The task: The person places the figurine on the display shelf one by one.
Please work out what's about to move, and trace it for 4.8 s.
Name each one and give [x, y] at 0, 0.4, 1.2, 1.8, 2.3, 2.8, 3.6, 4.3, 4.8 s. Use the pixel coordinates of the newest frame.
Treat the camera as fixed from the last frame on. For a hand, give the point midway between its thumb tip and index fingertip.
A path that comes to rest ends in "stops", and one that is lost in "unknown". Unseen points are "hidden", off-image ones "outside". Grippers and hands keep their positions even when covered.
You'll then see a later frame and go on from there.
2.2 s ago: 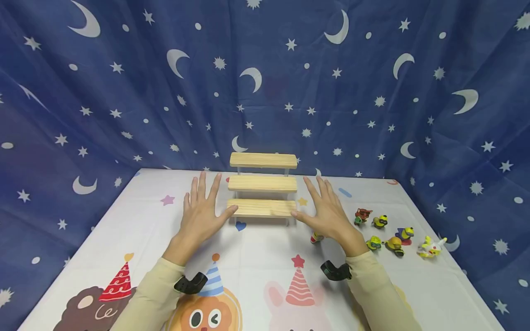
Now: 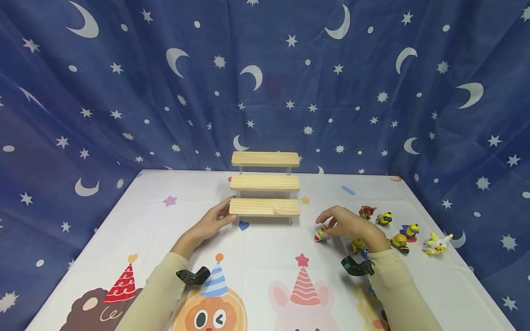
pale yellow and red figurine: [321, 234] [321, 233] [312, 212] [305, 209] [302, 206] [289, 194] [267, 168] [249, 156] [244, 151]
right hand: [318, 230] [320, 229] [313, 207] [308, 203] [303, 198] [290, 185] [265, 159] [247, 148] [240, 141]

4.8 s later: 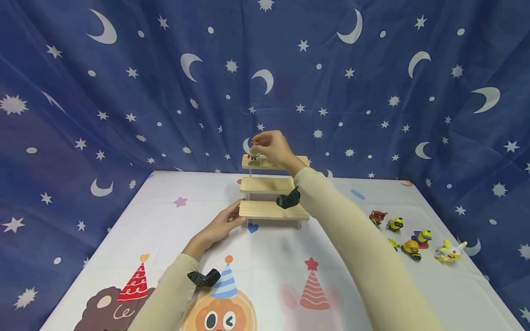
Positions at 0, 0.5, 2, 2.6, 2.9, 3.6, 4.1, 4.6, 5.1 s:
right hand: [251, 144] [247, 146] [253, 145] [270, 148] [277, 153] [315, 180] [348, 210] [368, 237] [368, 248]

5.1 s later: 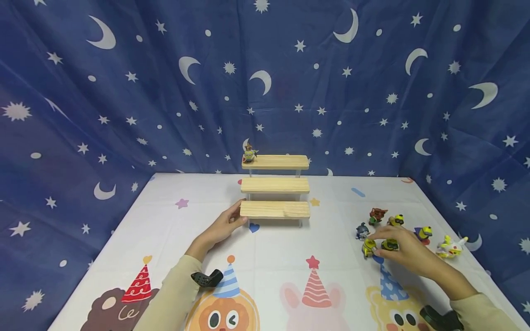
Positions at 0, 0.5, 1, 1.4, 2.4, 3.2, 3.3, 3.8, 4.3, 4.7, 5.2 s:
yellow and green figurine: [369, 247] [369, 248] [369, 248] [364, 249] [348, 216] [318, 184] [314, 180] [302, 171] [290, 161] [278, 157] [273, 154]
right hand: [368, 246] [369, 246] [367, 245] [363, 246] [348, 212] [318, 180] [314, 178] [302, 167] [290, 157] [278, 153] [272, 149]

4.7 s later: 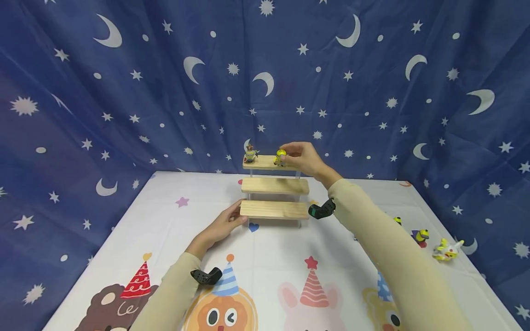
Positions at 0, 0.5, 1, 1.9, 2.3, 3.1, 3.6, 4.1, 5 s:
right hand: [279, 153] [274, 149] [269, 150] [270, 150] [270, 150] [273, 147] [285, 144] [291, 146] [318, 166]

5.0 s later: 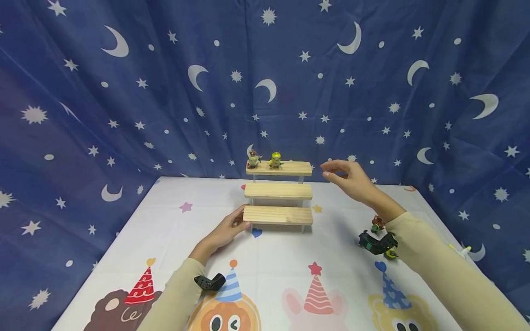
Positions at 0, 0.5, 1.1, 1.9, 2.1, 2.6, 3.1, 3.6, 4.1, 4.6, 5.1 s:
gray-blue and white figurine: [364, 239] [364, 239] [364, 239] [364, 239] [364, 239] [364, 239] [364, 238] [364, 237] [361, 238] [349, 223] [337, 204]
right hand: [321, 171] [333, 186] [347, 203] [360, 222] [359, 226] [360, 233] [360, 237] [361, 236] [359, 235] [347, 221] [336, 201]

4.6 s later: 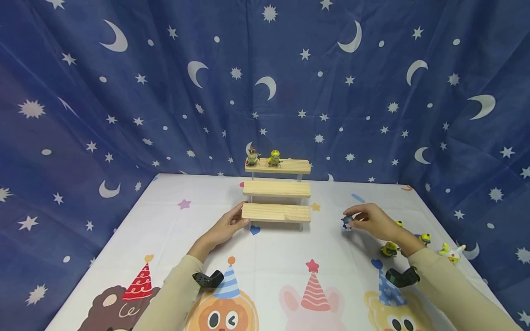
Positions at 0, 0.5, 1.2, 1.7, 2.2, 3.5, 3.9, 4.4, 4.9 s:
gray-blue and white figurine: [347, 222] [335, 202] [318, 180] [309, 167] [302, 160] [296, 159] stops
right hand: [345, 219] [334, 199] [318, 176] [308, 162] [301, 154] [294, 153] [294, 152] [298, 150] [309, 153]

